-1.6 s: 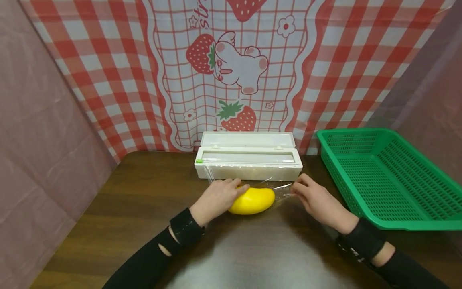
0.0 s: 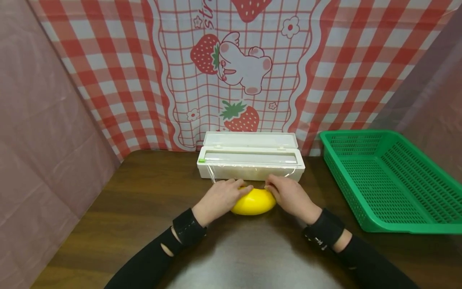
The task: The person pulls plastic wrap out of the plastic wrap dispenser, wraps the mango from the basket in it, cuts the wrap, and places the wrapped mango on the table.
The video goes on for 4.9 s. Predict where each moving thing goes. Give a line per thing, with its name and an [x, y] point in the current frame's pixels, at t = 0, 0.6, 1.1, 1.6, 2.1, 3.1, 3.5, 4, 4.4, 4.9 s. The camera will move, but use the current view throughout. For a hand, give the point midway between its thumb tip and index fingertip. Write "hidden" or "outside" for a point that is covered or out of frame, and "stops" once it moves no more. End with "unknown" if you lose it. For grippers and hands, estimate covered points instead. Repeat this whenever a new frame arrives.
yellow mango: [253, 201] [253, 201] [251, 200] [251, 199] [251, 200] [251, 195] [251, 191] [250, 190] stops
left hand: [250, 191] [249, 185] [239, 183] [240, 182] [239, 187] [243, 195] [241, 188] stops
right hand: [270, 186] [271, 191] [271, 199] [273, 201] [269, 198] [269, 195] [270, 194] [268, 191] [267, 192] [267, 188]

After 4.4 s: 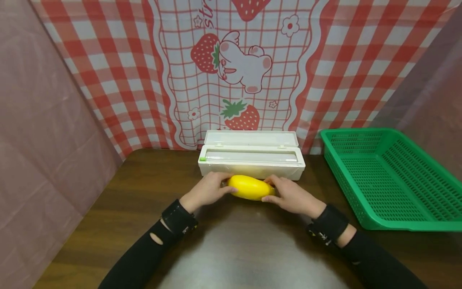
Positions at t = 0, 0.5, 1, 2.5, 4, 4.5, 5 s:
right hand: [267, 190] [268, 186] [267, 180] [267, 176] stops

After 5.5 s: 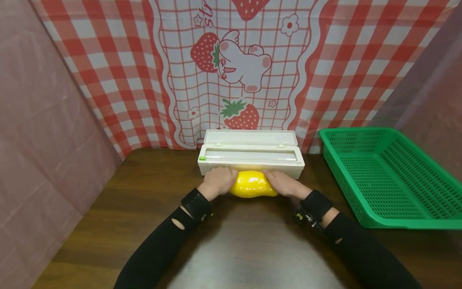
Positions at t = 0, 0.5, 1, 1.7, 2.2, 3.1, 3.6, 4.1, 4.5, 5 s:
left hand: [237, 177] [235, 172] [253, 186] [249, 184] [249, 183] [249, 182] stops
right hand: [268, 175] [268, 175] [268, 175] [273, 178] [266, 177] [264, 184] [264, 185] [265, 185] stops

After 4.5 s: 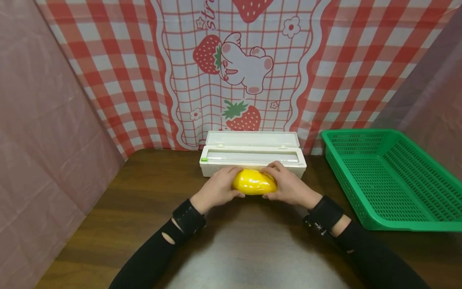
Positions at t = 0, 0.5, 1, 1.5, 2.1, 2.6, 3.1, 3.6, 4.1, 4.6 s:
left hand: [249, 181] [250, 180] [249, 180] [249, 179] [249, 177] [249, 176] [248, 176] [247, 176] [246, 172] [247, 171]

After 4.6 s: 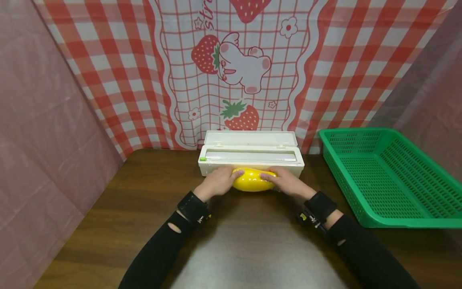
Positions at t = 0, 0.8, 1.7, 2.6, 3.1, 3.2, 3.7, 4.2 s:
left hand: [245, 170] [243, 175] [244, 172] [240, 169] [246, 180] stops

